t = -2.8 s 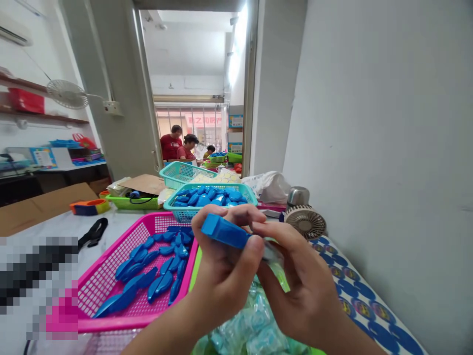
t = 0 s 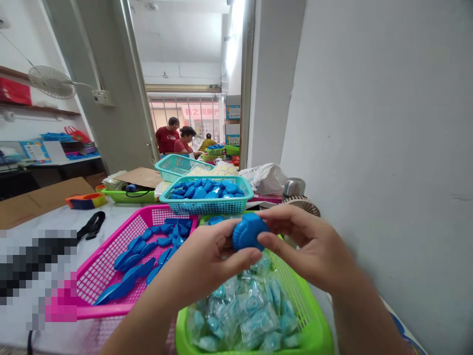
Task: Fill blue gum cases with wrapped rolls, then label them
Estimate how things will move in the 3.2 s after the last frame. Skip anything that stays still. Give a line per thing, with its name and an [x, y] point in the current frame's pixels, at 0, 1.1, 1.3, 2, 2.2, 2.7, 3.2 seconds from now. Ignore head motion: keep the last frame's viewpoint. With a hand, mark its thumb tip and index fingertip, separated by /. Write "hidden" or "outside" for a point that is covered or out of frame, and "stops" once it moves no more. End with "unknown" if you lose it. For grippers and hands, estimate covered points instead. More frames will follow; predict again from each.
blue gum case: hidden hidden hidden [227, 205] [231, 208] [227, 212] [227, 217]
left hand: [259, 257]/[256, 255] [172, 265]/[169, 258] [174, 248]/[171, 243] [252, 219]/[243, 215] [255, 218]/[253, 224] [255, 223]/[246, 226] [246, 227]/[243, 232]
right hand: [259, 238]/[256, 222] [258, 314]/[224, 273] [254, 311]/[226, 282] [247, 219]/[243, 225] [253, 216]/[249, 221] [254, 220]/[242, 203] [259, 226]/[247, 225]

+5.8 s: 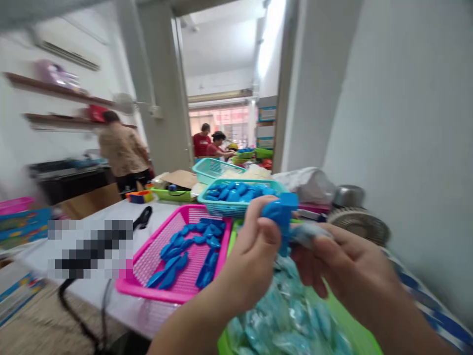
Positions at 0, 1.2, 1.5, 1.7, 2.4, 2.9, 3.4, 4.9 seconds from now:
blue gum case: [280, 217] [286, 233] [277, 237] [276, 222] [288, 262] [266, 230] [276, 226] [318, 241]
wrapped light blue gum roll: [307, 234] [300, 239] [307, 242] [305, 238] [311, 253] [310, 242] [300, 238] hidden
left hand: [266, 217]/[285, 208] [270, 234]/[300, 232] [282, 246]/[292, 232] [269, 226]/[285, 219] [299, 261]/[298, 245] [291, 222]/[281, 230] [289, 236]/[277, 208] [344, 275]/[308, 222]
right hand: [315, 236]/[302, 258] [300, 252]/[284, 255] [307, 247]/[287, 222] [308, 246]/[307, 224] [308, 255]/[301, 254] [299, 256]/[314, 230] [311, 244]/[316, 233] [351, 240]/[342, 236]

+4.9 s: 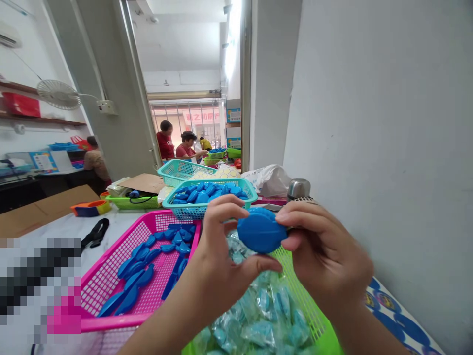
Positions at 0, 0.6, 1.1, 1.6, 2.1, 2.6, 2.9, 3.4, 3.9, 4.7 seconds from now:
blue gum case: [261, 232] [259, 226] [217, 237] hidden hidden hidden hidden hidden hidden hidden
blue gum case: hidden hidden hidden hidden [172, 223] [223, 219] [217, 220] [217, 231] [216, 225] [219, 223]
wrapped light blue gum roll: hidden hidden hidden hidden [237, 240] [268, 228] [275, 219] [277, 232] [263, 244] [270, 229]
left hand: [280, 258]/[249, 216] [263, 222]/[257, 219] [218, 244]/[213, 239] [174, 254]/[168, 255] [179, 230]/[177, 227] [266, 233]/[258, 236] [267, 223]/[262, 224] [270, 244]/[259, 213] [258, 225]/[258, 235] [267, 221]/[260, 217]
right hand: [287, 226]/[277, 224] [266, 234]/[264, 215] [266, 348]/[238, 293] [256, 327]/[220, 284] [242, 246]/[231, 236] [278, 216]/[278, 203] [290, 215]/[289, 209] [261, 237]/[262, 228] [261, 234]/[258, 225] [272, 224]/[279, 253]

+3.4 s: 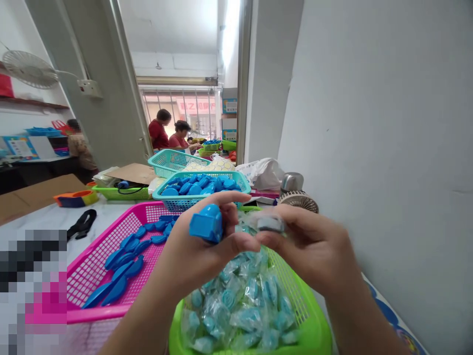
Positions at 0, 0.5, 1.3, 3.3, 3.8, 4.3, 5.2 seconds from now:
blue gum case: [206, 224] [205, 217] [209, 216] [217, 219] [215, 223] [213, 228] [216, 223]
wrapped light blue gum roll: [269, 225] [254, 237] [262, 222] [265, 223] [267, 228] [246, 229] [247, 227]
left hand: [261, 238]/[251, 205] [250, 218]/[250, 228] [259, 214]/[253, 210] [266, 230]/[265, 210] unknown
right hand: [252, 230]/[254, 221] [252, 227]/[250, 218] [264, 217]/[270, 246] [276, 218]/[276, 219] [262, 235]/[269, 222] [254, 242]/[247, 239] [245, 248]/[231, 219]

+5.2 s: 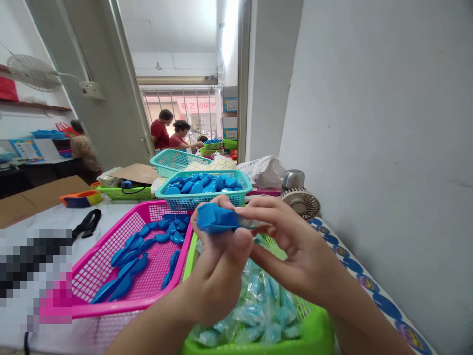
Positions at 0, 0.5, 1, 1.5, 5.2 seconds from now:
blue gum case: [217, 219] [233, 214] [236, 222] [242, 243] hidden
wrapped light blue gum roll: [248, 223] [256, 216] hidden hidden hidden
left hand: [235, 223]/[235, 210] [237, 211]/[221, 197] [255, 238]/[242, 196] [259, 287]/[255, 212] [154, 249]/[152, 242]
right hand: [246, 243]/[232, 214] [263, 220]/[275, 215] [258, 229]/[245, 231] [263, 241]/[257, 244] [208, 250]/[217, 242]

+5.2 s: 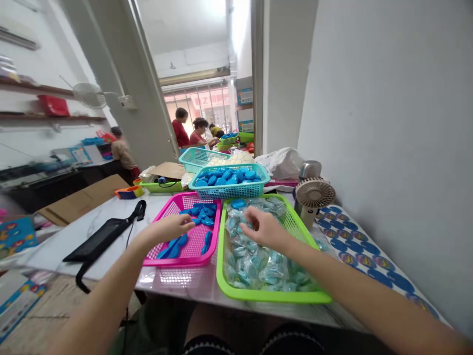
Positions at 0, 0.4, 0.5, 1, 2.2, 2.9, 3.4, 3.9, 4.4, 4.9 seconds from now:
blue gum case: hidden hidden hidden [245, 185] [244, 186] [252, 194] [249, 201] [267, 214] [234, 194] [261, 195]
wrapped light blue gum roll: hidden [261, 194] [255, 196] [272, 195] [280, 195] [275, 199] [268, 205] [262, 202] [255, 200] [272, 199]
left hand: [193, 229]/[191, 224] [201, 230]/[199, 223] [202, 225]/[200, 220] [269, 186]/[264, 196] [248, 182]/[246, 179] [257, 198]/[256, 189] [258, 204]/[255, 193] [273, 217]/[271, 202] [267, 197]/[257, 191] [267, 200]/[253, 185]
right hand: [237, 228]/[243, 223] [250, 205]/[253, 181] [253, 208]/[255, 190] [267, 202]/[264, 191] [292, 190]/[284, 189] [270, 207]/[276, 191] [271, 213]/[262, 201] [273, 208]/[267, 207] [264, 216]/[259, 198] [284, 202]/[278, 198]

